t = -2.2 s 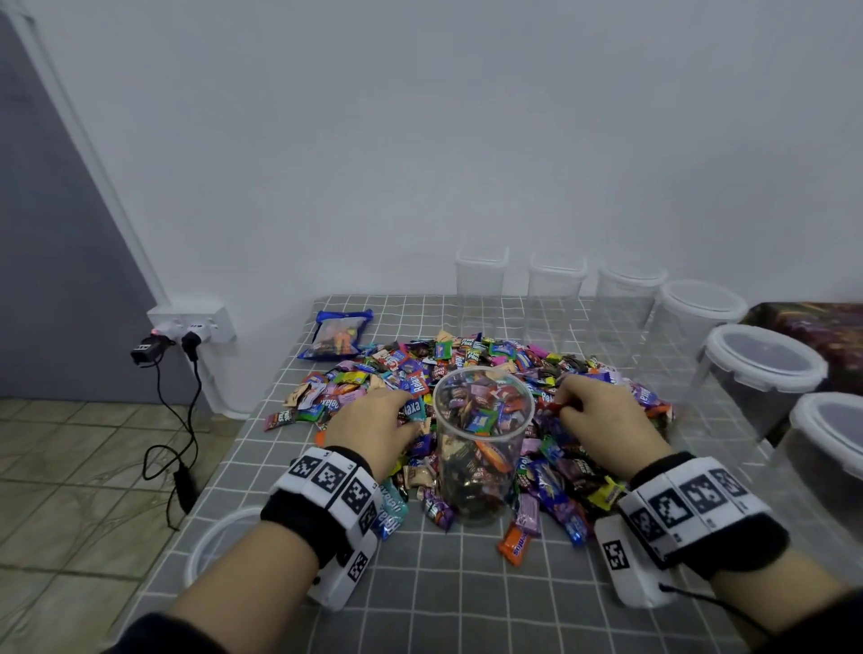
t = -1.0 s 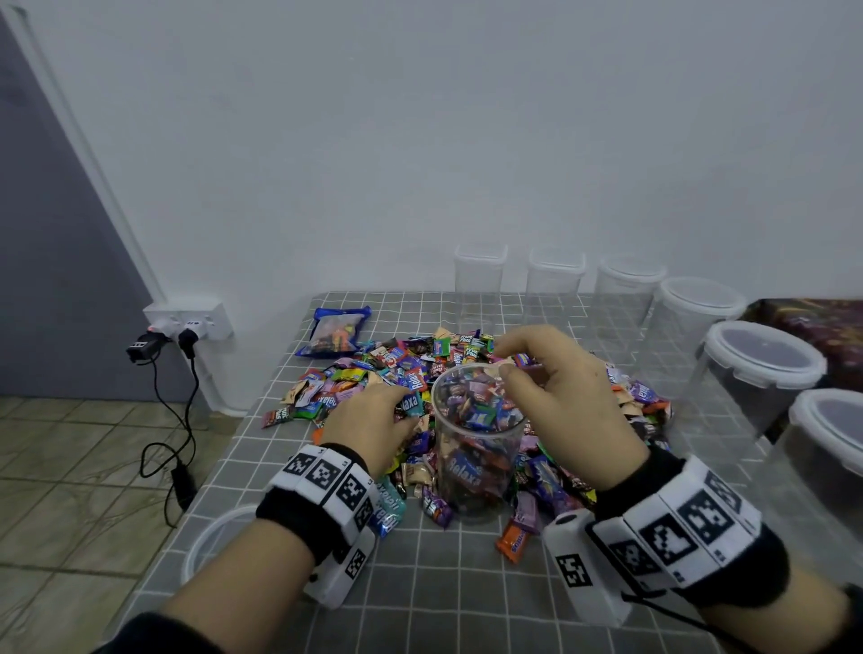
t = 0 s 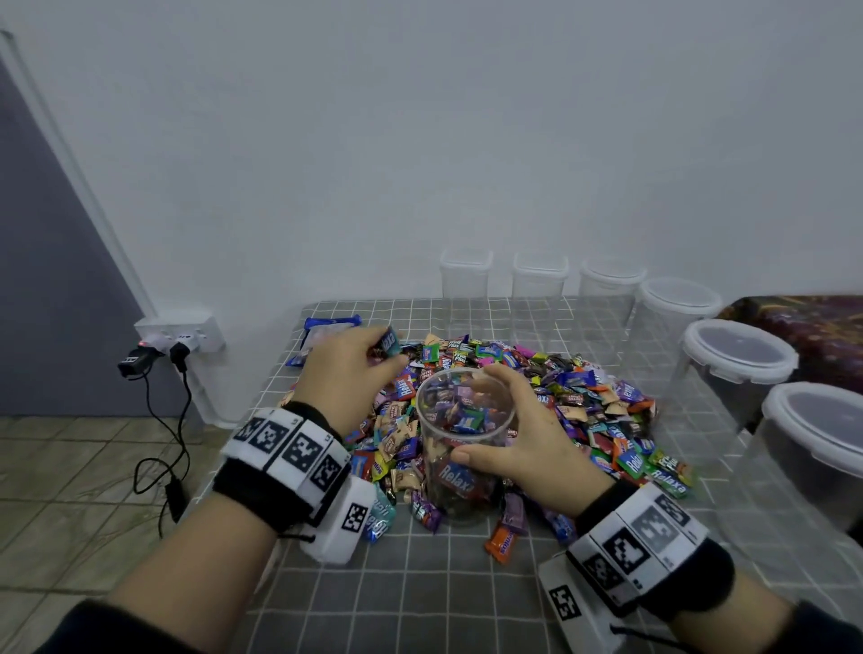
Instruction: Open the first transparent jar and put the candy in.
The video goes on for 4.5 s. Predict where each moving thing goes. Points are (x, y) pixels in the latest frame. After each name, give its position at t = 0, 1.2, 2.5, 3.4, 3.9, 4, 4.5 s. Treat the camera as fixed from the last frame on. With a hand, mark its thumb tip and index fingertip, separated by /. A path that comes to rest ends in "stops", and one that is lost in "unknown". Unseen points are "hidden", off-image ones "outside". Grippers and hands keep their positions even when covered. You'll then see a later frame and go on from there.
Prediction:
handful of candies with dark red wrapper: hidden hidden hidden hidden (527, 396) (528, 389) (501, 323)
left hand: (408, 351)/(403, 341) (464, 361)/(474, 336) (391, 406)/(344, 378) (377, 424)/(379, 418) (393, 404)/(391, 397) (395, 401)/(394, 395) (391, 401)/(393, 389)
right hand: (452, 458)/(473, 362) (450, 459)/(481, 366) (506, 419)/(533, 367) (505, 432)/(499, 415) (535, 406)/(532, 409) (536, 395)/(538, 400) (498, 334)/(497, 346)

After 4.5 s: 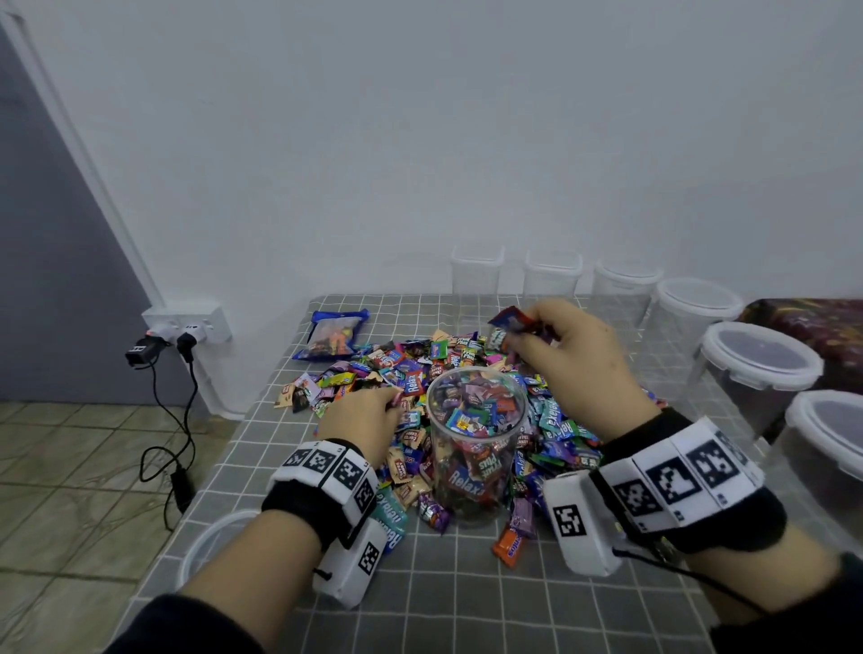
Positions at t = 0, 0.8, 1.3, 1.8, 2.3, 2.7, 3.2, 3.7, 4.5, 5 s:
handful of candies with red and black wrappers: hidden (392, 394) (393, 387) (451, 326) hidden hidden hidden hidden hidden hidden
left hand: (400, 398)/(401, 386) (396, 393)/(396, 383) (403, 380)/(396, 378) (471, 329)/(471, 306) (501, 384)/(518, 365) (475, 353)/(489, 352) (413, 402)/(421, 382) (435, 501)/(426, 417) (420, 431)/(411, 437) (420, 411)/(413, 421)
right hand: (513, 334)/(511, 345) (478, 373)/(473, 361) (462, 456)/(486, 357) (462, 453)/(488, 359) (459, 458)/(481, 360) (465, 455)/(489, 360) (498, 484)/(495, 370) (521, 507)/(501, 400) (521, 439)/(510, 426) (535, 414)/(539, 414)

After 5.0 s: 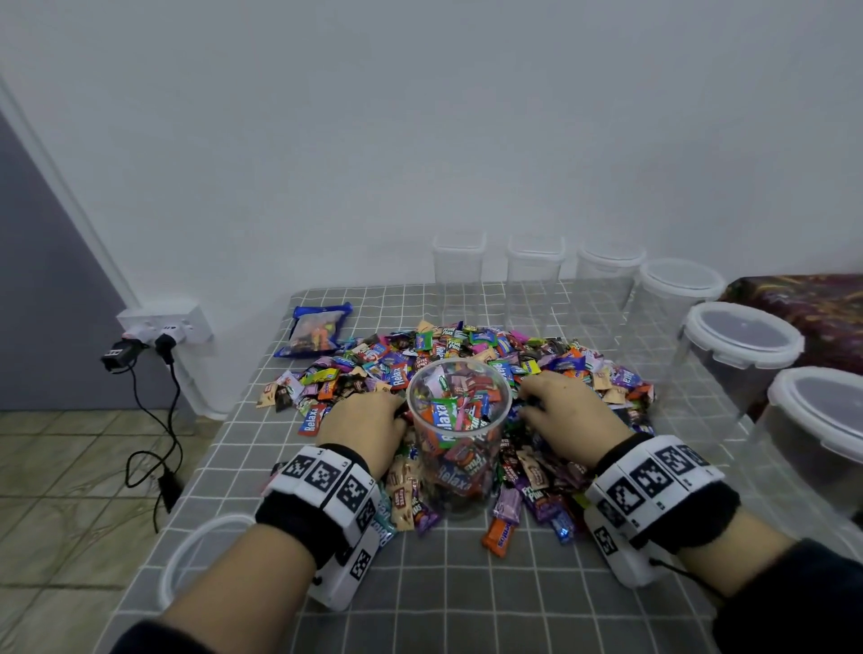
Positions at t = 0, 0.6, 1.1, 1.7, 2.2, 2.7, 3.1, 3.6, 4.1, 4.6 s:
handful of candies with green wrapper: (526, 398) (508, 324) (467, 374) (452, 407) (452, 407) (452, 407) hidden hidden hidden hidden
handful of candies with black wrapper: hidden hidden hidden (399, 401) (383, 357) (456, 369) (472, 394) hidden hidden hidden
left hand: (404, 405)/(398, 415) (404, 401)/(398, 413) (403, 399)/(402, 407) (401, 400)/(404, 405) (391, 356)/(395, 356) (451, 363)/(473, 335) (472, 378)/(499, 364) (395, 326)/(411, 317) (343, 383)/(311, 358) (371, 390)/(329, 371)
right hand: (521, 403)/(524, 402) (508, 318)/(513, 322) (458, 354)/(453, 342) (446, 451)/(467, 354) (447, 449)/(468, 367) (446, 449)/(466, 367) (450, 448)/(468, 370) (465, 464)/(470, 355) (530, 401)/(565, 361) (507, 430)/(530, 373)

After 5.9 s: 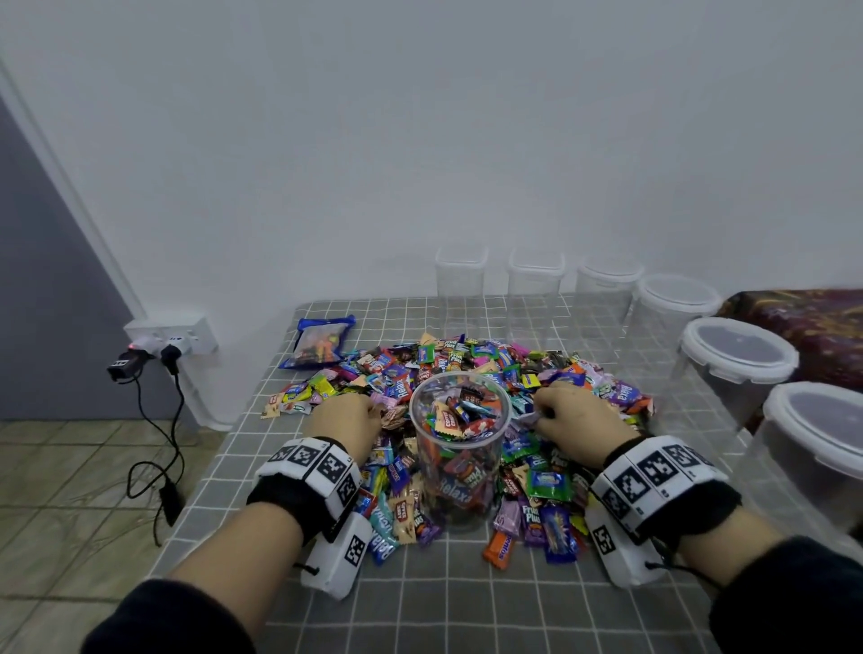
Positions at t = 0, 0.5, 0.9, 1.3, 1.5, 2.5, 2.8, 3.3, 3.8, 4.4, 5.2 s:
handful of candies with blue and purple wrappers: (537, 410) (534, 370) (467, 381) (464, 399) (464, 399) hidden hidden hidden hidden hidden hidden
handful of candies with brown wrapper: hidden (372, 396) (383, 362) (392, 355) (407, 336) (449, 408) hidden hidden hidden hidden hidden
left hand: (376, 405)/(363, 422) (374, 393)/(361, 415) (388, 364)/(373, 390) (400, 356)/(383, 387) (417, 342)/(409, 364) (473, 353)/(487, 352) (481, 397)/(476, 375) (477, 364)/(485, 356) (402, 394)/(399, 386) (401, 489)/(404, 410) (395, 435)/(391, 444)
right hand: (532, 416)/(542, 424) (532, 373)/(545, 383) (476, 386)/(481, 393) (485, 391)/(466, 354) (460, 442)/(482, 337) (457, 459)/(471, 365) (453, 457)/(473, 361) (459, 456)/(473, 364) (490, 495)/(477, 402) (500, 476)/(496, 401) (525, 434)/(520, 438)

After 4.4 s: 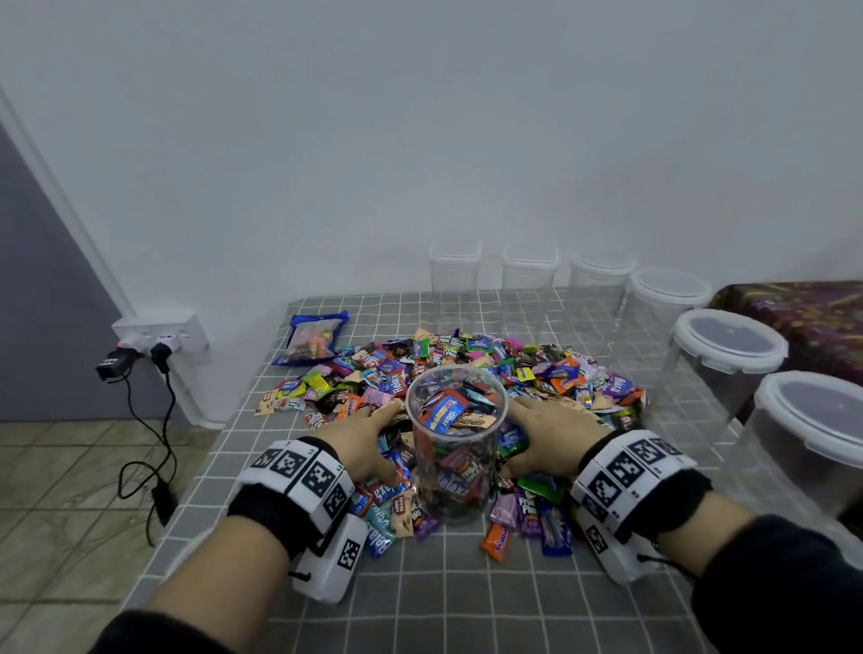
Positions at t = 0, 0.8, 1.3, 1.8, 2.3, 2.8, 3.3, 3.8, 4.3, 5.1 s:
handful of blue-wrapped candies: hidden hidden (534, 408) (546, 358) (474, 365) hidden hidden hidden hidden hidden
handful of candies with red and blue wrapper: hidden hidden hidden (378, 374) (405, 345) (416, 323) (457, 366) (463, 361) (486, 389) (486, 389)
left hand: (397, 484)/(399, 405) (390, 430)/(387, 439) (383, 398)/(382, 411) (381, 362)/(385, 372) (390, 331)/(396, 338) (398, 313)/(407, 318) (443, 358)/(450, 363) (444, 341)/(458, 333) (456, 336)/(466, 330) (481, 390)/(485, 394)
right hand: (495, 469)/(490, 395) (520, 427)/(515, 431) (534, 412)/(528, 417) (534, 362)/(530, 373) (452, 368)/(450, 371) (464, 406)/(477, 343) (451, 464)/(458, 376) (451, 462)/(456, 376) stops

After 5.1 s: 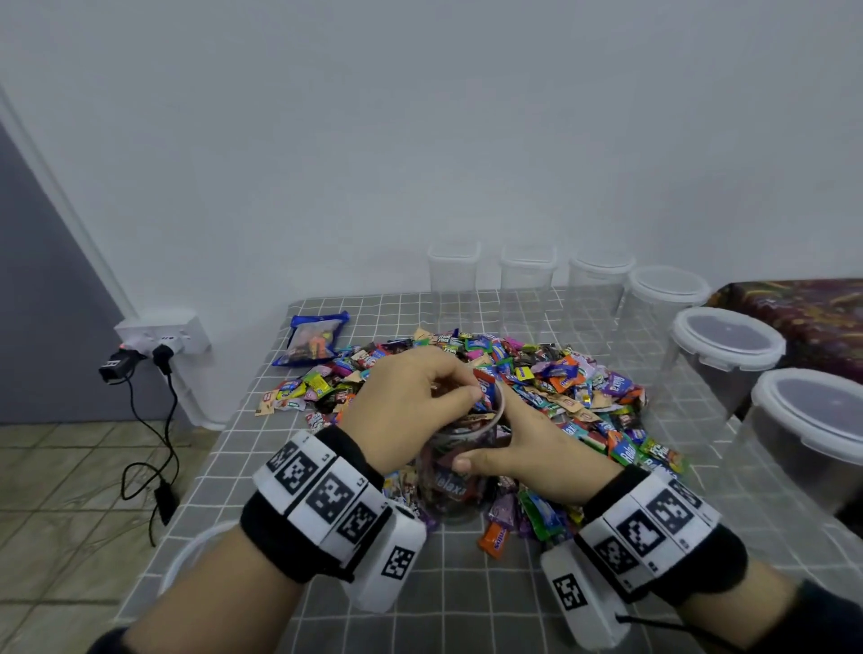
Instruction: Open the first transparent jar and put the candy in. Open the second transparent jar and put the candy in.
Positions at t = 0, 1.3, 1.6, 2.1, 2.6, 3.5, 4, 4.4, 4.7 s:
round clear plastic jar: (456, 444) (445, 408) (407, 293) (379, 273) (378, 283) (390, 266) (390, 266) (390, 266) hidden
square clear jar with white lid: (454, 282) (454, 282) (454, 282) (454, 282) (454, 282) (457, 272) (450, 265) (452, 248) (459, 285)
left hand: (479, 389)/(482, 392) (472, 425)/(437, 355) (412, 286)/(377, 256) (389, 260)/(348, 248) (388, 270)/(324, 256) (481, 262)/(417, 244) (477, 254)/(426, 249) (466, 224)/(409, 200) (443, 260)/(408, 229)
right hand: (450, 459)/(453, 382) (487, 446)/(505, 396) stops

